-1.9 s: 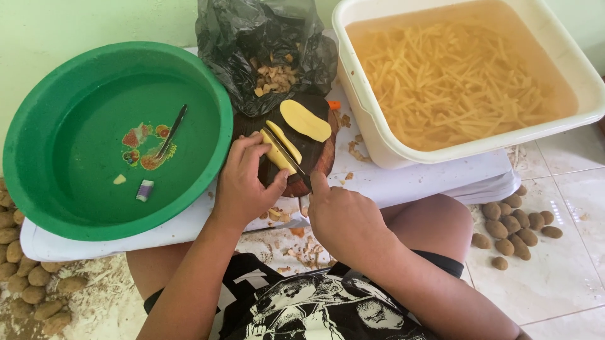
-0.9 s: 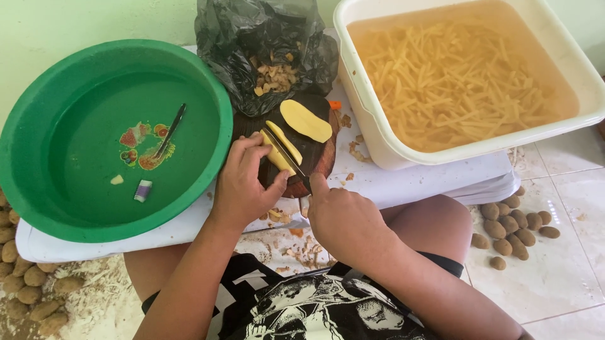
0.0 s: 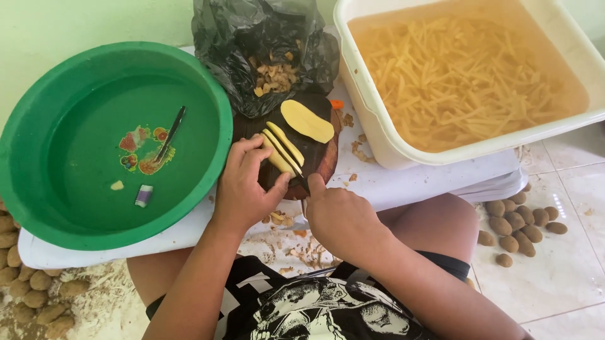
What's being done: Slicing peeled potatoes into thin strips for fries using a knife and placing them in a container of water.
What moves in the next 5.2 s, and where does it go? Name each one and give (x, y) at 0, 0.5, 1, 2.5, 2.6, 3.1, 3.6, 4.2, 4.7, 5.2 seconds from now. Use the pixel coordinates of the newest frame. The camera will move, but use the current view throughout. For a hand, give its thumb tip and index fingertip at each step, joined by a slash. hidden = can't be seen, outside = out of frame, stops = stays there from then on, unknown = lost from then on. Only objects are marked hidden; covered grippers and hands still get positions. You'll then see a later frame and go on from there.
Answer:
black-handled kitchen knife: (296, 170) (297, 170) (297, 166) (296, 168) (296, 168) (298, 175) (303, 167) (303, 175) (292, 179) (293, 184)
left hand: (289, 174)/(270, 155) (288, 172)/(271, 150) (293, 171)/(275, 141) (289, 171)/(272, 152) (290, 170)/(272, 151) (289, 170)/(271, 146) (290, 175)/(276, 150) (283, 179)/(265, 153) (278, 181)/(264, 157) (276, 181)/(264, 158)
right hand: (316, 206)/(320, 199) (325, 207)/(325, 199) (318, 198)/(321, 194) (320, 202)/(324, 199) (320, 201)/(324, 198) (317, 200)/(322, 196) (319, 196)/(323, 189) (320, 208)/(319, 184) (326, 225)/(305, 185) (324, 231)/(307, 192)

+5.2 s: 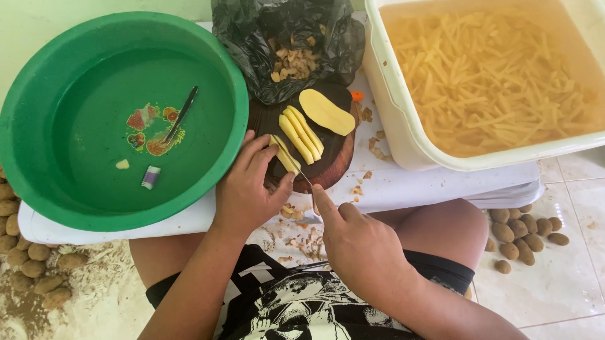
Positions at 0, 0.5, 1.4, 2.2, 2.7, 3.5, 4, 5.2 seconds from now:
black-handled kitchen knife: (305, 178) (304, 180) (300, 171) (297, 169) (299, 169) (308, 171) (310, 163) (322, 175)
long peeled potato piece: (285, 157) (284, 155) (283, 155) (282, 157) (282, 154) (281, 151) (284, 153) (300, 136)
left hand: (288, 173)/(278, 148) (288, 172)/(277, 144) (285, 173)/(274, 148) (291, 172)/(275, 148) (292, 173)/(274, 145) (292, 174)/(271, 149) (293, 179)/(277, 145) (307, 167)/(291, 142)
right hand: (334, 228)/(320, 187) (332, 225)/(310, 185) (329, 217)/(316, 180) (327, 218)/(312, 183) (326, 214)/(314, 180) (333, 213)/(324, 180) (339, 212)/(329, 180) (353, 211)/(338, 179)

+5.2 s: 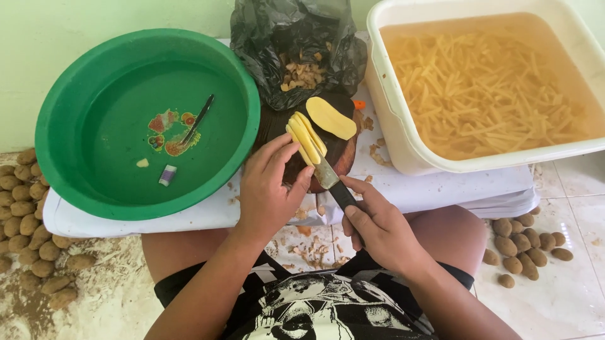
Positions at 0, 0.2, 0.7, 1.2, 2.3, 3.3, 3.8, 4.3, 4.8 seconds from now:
black-handled kitchen knife: (326, 176) (353, 166) (505, 125) (538, 119) (404, 148) (358, 164) (326, 171) stops
long peeled potato piece: (307, 139) (335, 130) (425, 82) hidden hidden hidden hidden hidden hidden
bunch of thick potato slices: (303, 138) (321, 136) (321, 136) (321, 136) (315, 139) (309, 145) (302, 145) stops
left hand: (313, 167)/(299, 144) (343, 157)/(331, 130) (425, 83)/(430, 74) (326, 94)/(329, 87) (296, 153)/(306, 136) (298, 160)/(286, 153) (293, 163)/(288, 145) stops
right hand: (355, 209)/(341, 180) (380, 208)/(369, 175) (517, 174)/(520, 134) (546, 175)/(551, 135) (429, 202)/(433, 161) (387, 213)/(386, 178) (350, 211)/(341, 180) (355, 208)/(342, 178) (354, 208)/(343, 179)

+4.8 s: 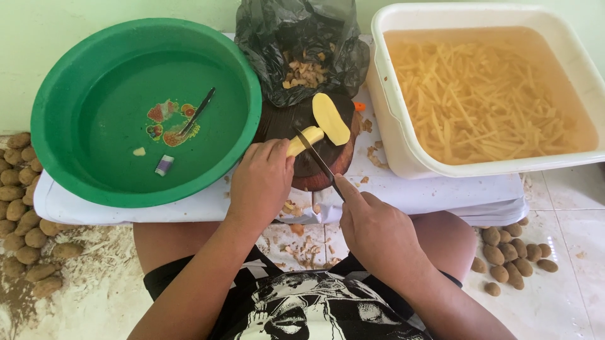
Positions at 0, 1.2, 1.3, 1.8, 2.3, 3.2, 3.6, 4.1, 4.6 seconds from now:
black-handled kitchen knife: (325, 168) (326, 167) (326, 162) (355, 151) (360, 149) (351, 149) (319, 171) (311, 171) (312, 171)
bunch of thick potato slices: (303, 141) (318, 131) stops
left hand: (292, 160)/(287, 143) (285, 154)/(293, 138) (283, 153)/(290, 138) (294, 137)/(299, 122) (292, 142)/(298, 122) (302, 155)/(302, 156) (294, 169)/(287, 156) (292, 161)/(288, 151) (292, 162)/(287, 151)
right hand: (350, 207)/(340, 179) (349, 204)/(343, 180) (349, 202)/(344, 176) (374, 192)/(373, 162) (377, 192)/(378, 164) (368, 191)/(371, 163) (344, 209)/(336, 181) (335, 212)/(327, 180) (339, 211)/(328, 180)

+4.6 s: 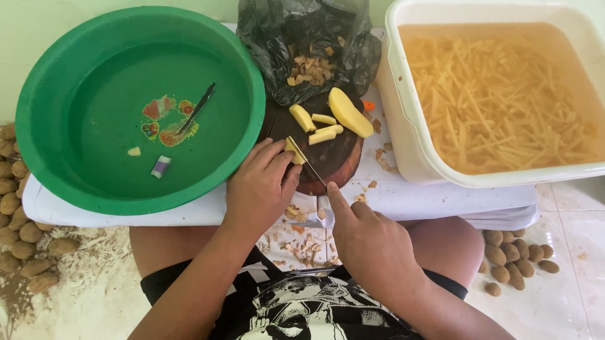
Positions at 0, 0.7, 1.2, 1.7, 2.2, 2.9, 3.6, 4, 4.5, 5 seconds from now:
black-handled kitchen knife: (318, 176) (317, 177) (323, 180) (342, 177) (334, 177) (337, 175) (339, 171) (340, 171) (321, 174) (318, 173)
left hand: (297, 167)/(292, 155) (296, 167)/(293, 154) (295, 169)/(301, 146) (296, 168)/(297, 150) (296, 168)/(297, 148) (296, 169)/(298, 150) (295, 167)/(297, 150) (299, 167)/(290, 150) stops
right hand: (346, 219)/(334, 186) (355, 224)/(334, 190) (363, 226)/(338, 194) (374, 223)/(365, 188) (364, 214)/(354, 184) (365, 206)/(355, 186) (371, 203)/(365, 182) (365, 203)/(358, 181) (348, 211)/(339, 188) (348, 212)/(336, 186)

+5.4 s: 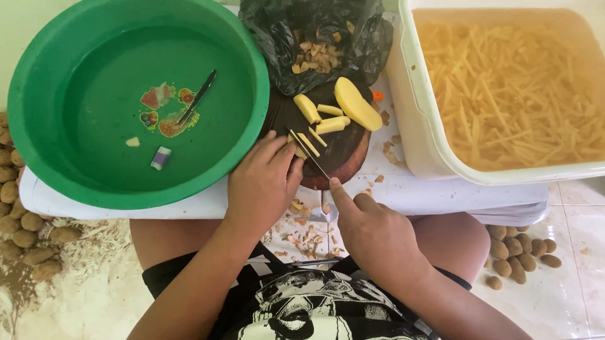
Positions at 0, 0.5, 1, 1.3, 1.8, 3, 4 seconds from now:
black-handled kitchen knife: (320, 168) (333, 170) (326, 177) (323, 181) (333, 179) (315, 178) (318, 178)
right hand: (355, 211)/(336, 183) (358, 217)/(356, 186) (368, 222)/(342, 194) (365, 229)/(345, 199) (365, 223)/(354, 192) (337, 231)/(332, 195) (363, 224)/(338, 196)

